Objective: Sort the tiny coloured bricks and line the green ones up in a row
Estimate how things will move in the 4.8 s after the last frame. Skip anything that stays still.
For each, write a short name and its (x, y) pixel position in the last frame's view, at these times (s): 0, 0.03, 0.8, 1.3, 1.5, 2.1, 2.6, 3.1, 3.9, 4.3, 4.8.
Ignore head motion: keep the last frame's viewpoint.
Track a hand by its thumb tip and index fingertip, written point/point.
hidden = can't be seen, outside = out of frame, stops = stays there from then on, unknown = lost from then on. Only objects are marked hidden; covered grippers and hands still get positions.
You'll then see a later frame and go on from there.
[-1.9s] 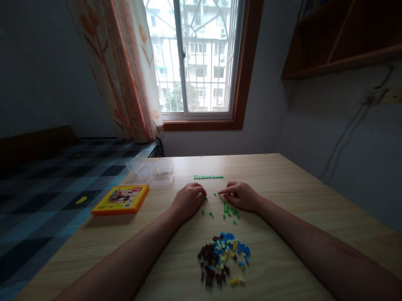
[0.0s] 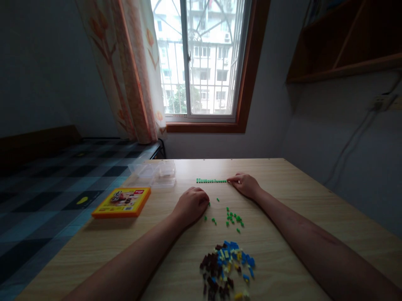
tiny green brick: (218, 199) (218, 199) (218, 199) (218, 199) (219, 201) (232, 183) (230, 182) stops
left hand: (207, 202)/(209, 204) (207, 202)/(209, 204) (206, 202)/(209, 204) (205, 201)/(209, 203) (204, 200)/(209, 201) (203, 200)/(209, 201) (203, 200)/(209, 201) (203, 201)/(209, 201) (204, 200)/(207, 198) (199, 198)/(204, 195) (200, 198)/(204, 191)
right hand: (231, 181)/(228, 181) (231, 181)/(228, 181) (231, 182)/(228, 181) (221, 196)/(218, 196) (221, 199)/(217, 200) (235, 183)/(232, 184) (233, 182)/(230, 183) (232, 182)/(229, 183) (230, 183)/(226, 183) (217, 202)/(209, 204) (217, 202)/(212, 203)

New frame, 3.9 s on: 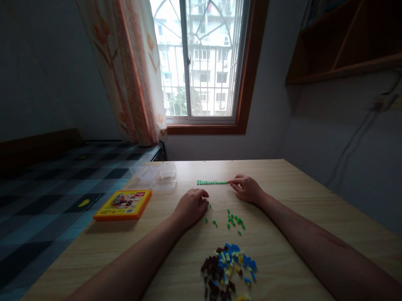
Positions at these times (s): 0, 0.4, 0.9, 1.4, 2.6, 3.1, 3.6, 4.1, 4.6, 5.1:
tiny green brick: (210, 207) (210, 207) (210, 207) (222, 200) (231, 183) stops
right hand: (231, 184)/(227, 184) (218, 204)/(211, 205) (219, 204)/(213, 205) (225, 199)/(222, 201) (234, 183)/(230, 183) stops

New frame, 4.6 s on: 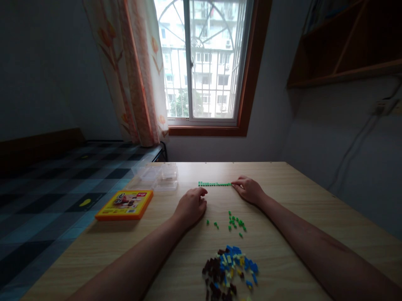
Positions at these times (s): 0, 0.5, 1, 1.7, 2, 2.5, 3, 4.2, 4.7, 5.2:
tiny green brick: (229, 212) (229, 212) (229, 212) (229, 212) (227, 210) (222, 204) stops
tiny green brick: (207, 222) (207, 222) (207, 222) (207, 222) (207, 222) (209, 222) (210, 222) (210, 211) stops
left hand: (202, 201)/(207, 196) (202, 201)/(207, 196) (203, 201)/(207, 196) (203, 202)/(208, 198) (204, 202)/(208, 199) (211, 217)/(213, 215) (207, 223)/(212, 220) (207, 210)/(210, 209) (208, 214)/(211, 213) (209, 216)/(211, 214)
right hand: (234, 185)/(231, 185) (234, 185)/(231, 184) (235, 185)/(230, 184) (230, 214)/(229, 210) (227, 209)/(227, 209) (224, 205)/(222, 204) (231, 212)/(228, 210) (235, 218)/(231, 217) stops

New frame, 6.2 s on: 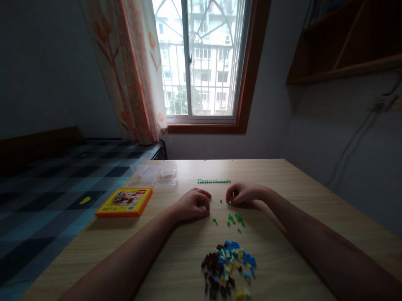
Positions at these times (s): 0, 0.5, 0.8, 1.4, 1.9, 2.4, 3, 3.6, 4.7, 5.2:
tiny green brick: (209, 212) (209, 213) (209, 213) (210, 213) (207, 204) (208, 207) (212, 203) hidden hidden hidden
tiny green brick: (229, 203) (230, 204) (232, 203) (232, 204) (231, 202) (230, 202) (223, 200) stops
tiny green brick: (214, 220) (214, 220) (214, 220) (214, 220) (214, 220) (214, 220) (214, 220) (215, 220) (211, 206) (212, 206)
tiny green brick: hidden hidden hidden hidden hidden hidden hidden hidden (234, 211) (224, 203)
left hand: (208, 214)/(209, 212) (208, 217)/(210, 214) (207, 218)/(210, 212) (209, 214)/(211, 212) (205, 205)/(208, 205) (206, 209)/(208, 208) (211, 204)/(210, 205) (215, 216)/(215, 206) (209, 206)/(210, 206) (212, 205)/(211, 206)
right hand: (233, 206)/(228, 204) (232, 207)/(230, 205) (234, 206)/(233, 204) (234, 207)/(234, 204) (233, 205)/(232, 203) (232, 205)/(231, 203) (223, 202)/(224, 201) (230, 212)/(230, 209) (236, 216)/(237, 208) (226, 211)/(234, 206)

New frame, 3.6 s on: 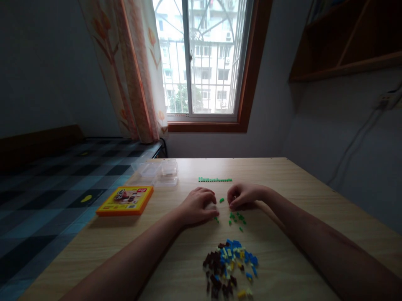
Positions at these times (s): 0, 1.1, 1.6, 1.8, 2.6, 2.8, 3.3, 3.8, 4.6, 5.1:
tiny green brick: (216, 218) (212, 205) (213, 204) (213, 204) hidden hidden hidden hidden hidden hidden
tiny green brick: hidden (235, 210) (225, 202) (225, 202) (225, 202) (225, 202) (225, 202) (225, 202) hidden hidden
tiny green brick: hidden hidden (230, 221) (230, 220) (219, 202) stops
tiny green brick: hidden hidden (240, 217) (240, 217) (239, 217) (237, 214) (228, 202) stops
tiny green brick: hidden hidden hidden hidden hidden hidden (236, 202) (237, 204) (225, 196) (225, 196)
left hand: (216, 214)/(217, 205) (210, 205)/(211, 205) stops
right hand: (232, 210)/(231, 208) (238, 215)/(238, 207) (227, 209)/(235, 205) (231, 221)/(238, 206) (240, 219)/(240, 204) (239, 219)/(239, 205) (234, 206)/(239, 202) (236, 206)/(244, 203) (250, 225)/(246, 207) (246, 226)/(247, 208)

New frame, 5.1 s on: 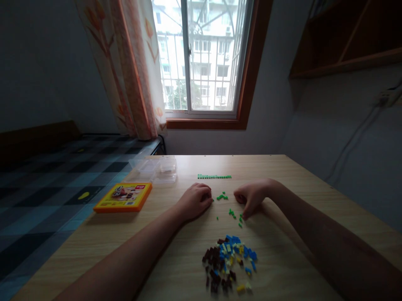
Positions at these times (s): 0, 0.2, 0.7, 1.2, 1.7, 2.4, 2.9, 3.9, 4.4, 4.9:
tiny green brick: (242, 219) (239, 219) (247, 215) (228, 194) (227, 193) (235, 189) (234, 185) (232, 188) (234, 184) (233, 184)
right hand: (245, 222)/(246, 204) (239, 222)/(246, 206) (250, 218)/(245, 202) (228, 190)/(235, 191) (229, 197)/(225, 194) (235, 190)/(236, 189) (237, 185)/(234, 183) (234, 188)/(232, 188) (235, 184)/(234, 184) (234, 185)/(232, 185)

